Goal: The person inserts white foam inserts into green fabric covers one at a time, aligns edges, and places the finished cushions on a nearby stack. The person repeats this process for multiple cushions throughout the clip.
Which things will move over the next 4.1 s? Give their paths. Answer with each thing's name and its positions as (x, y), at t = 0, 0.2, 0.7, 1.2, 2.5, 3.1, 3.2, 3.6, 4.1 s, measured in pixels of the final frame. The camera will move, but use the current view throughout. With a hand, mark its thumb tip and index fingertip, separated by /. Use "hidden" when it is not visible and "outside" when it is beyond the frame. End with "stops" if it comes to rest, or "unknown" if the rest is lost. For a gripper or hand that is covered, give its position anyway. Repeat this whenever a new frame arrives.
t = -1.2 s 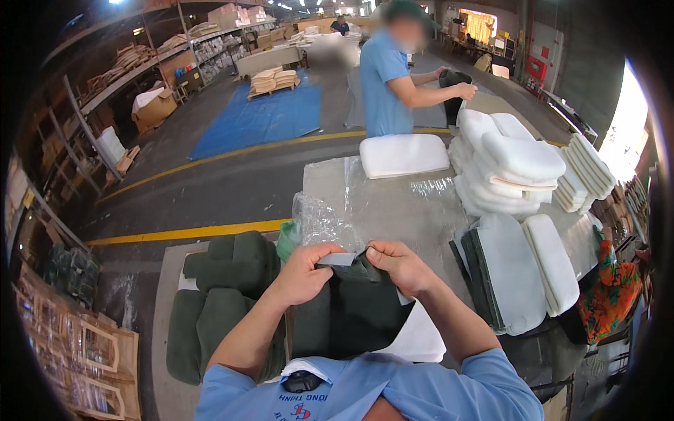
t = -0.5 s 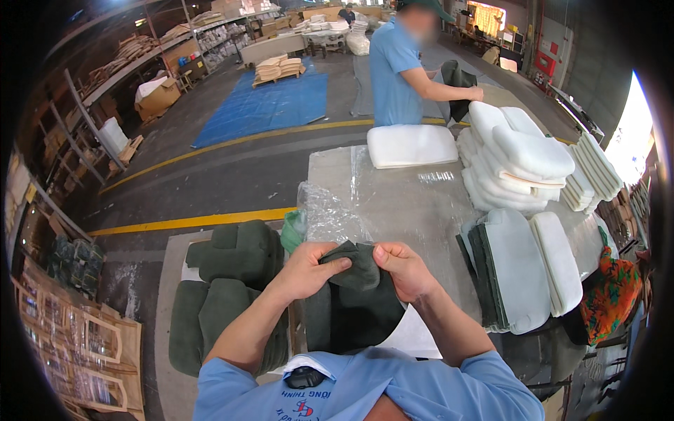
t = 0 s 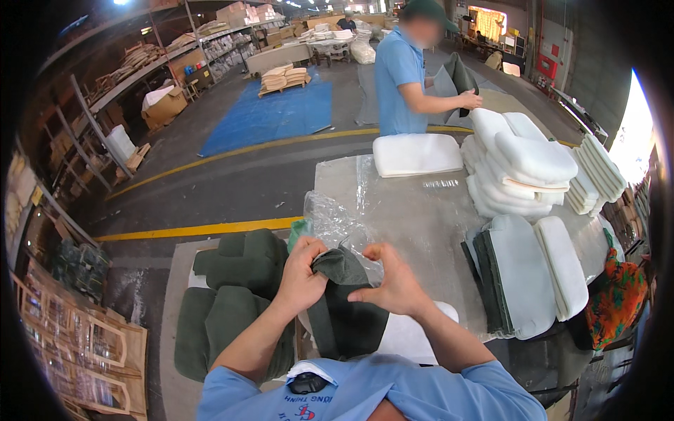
dark green fabric cushion cover: (345, 302) (351, 298) (351, 307) (344, 308) (298, 269) (296, 273) (298, 281) (343, 260) (367, 281)
left hand: (333, 264)/(334, 254) (333, 259)/(335, 252) (343, 325)/(359, 304) (328, 328)/(349, 291) (230, 266)/(253, 236) (252, 319)/(267, 309) (268, 321)/(281, 322) (315, 304)/(291, 283) (363, 272)/(335, 227)
right hand: (354, 285)/(366, 257) (367, 272)/(366, 267) (369, 250)/(369, 258) (328, 250)/(329, 257) (378, 273)/(387, 266) (355, 255)/(359, 224) (350, 246)/(353, 210) (352, 249)/(347, 210) (365, 263)/(348, 227)

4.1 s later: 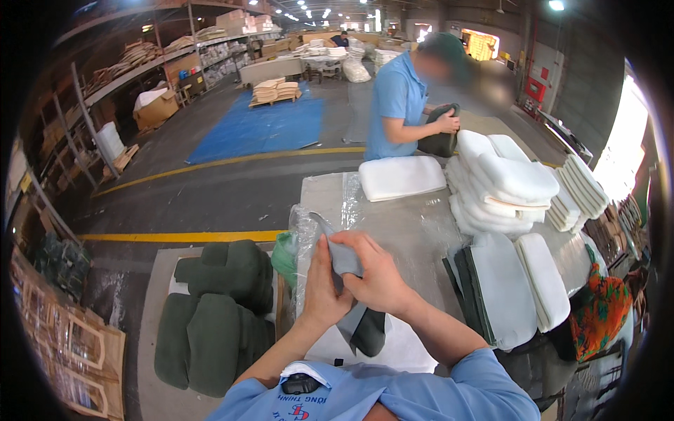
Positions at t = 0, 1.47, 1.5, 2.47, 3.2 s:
dark green fabric cushion cover: (353, 289) (346, 313) (347, 313) (354, 308) (354, 315)
left hand: (348, 282)/(323, 237) (317, 275)/(324, 255) (320, 275)/(328, 255) (331, 291)/(331, 277) (336, 341)/(352, 324)
right hand: (352, 272)/(337, 236) (351, 271)/(350, 273) (352, 269)/(351, 271) (353, 294)/(350, 284) (354, 267)/(356, 271)

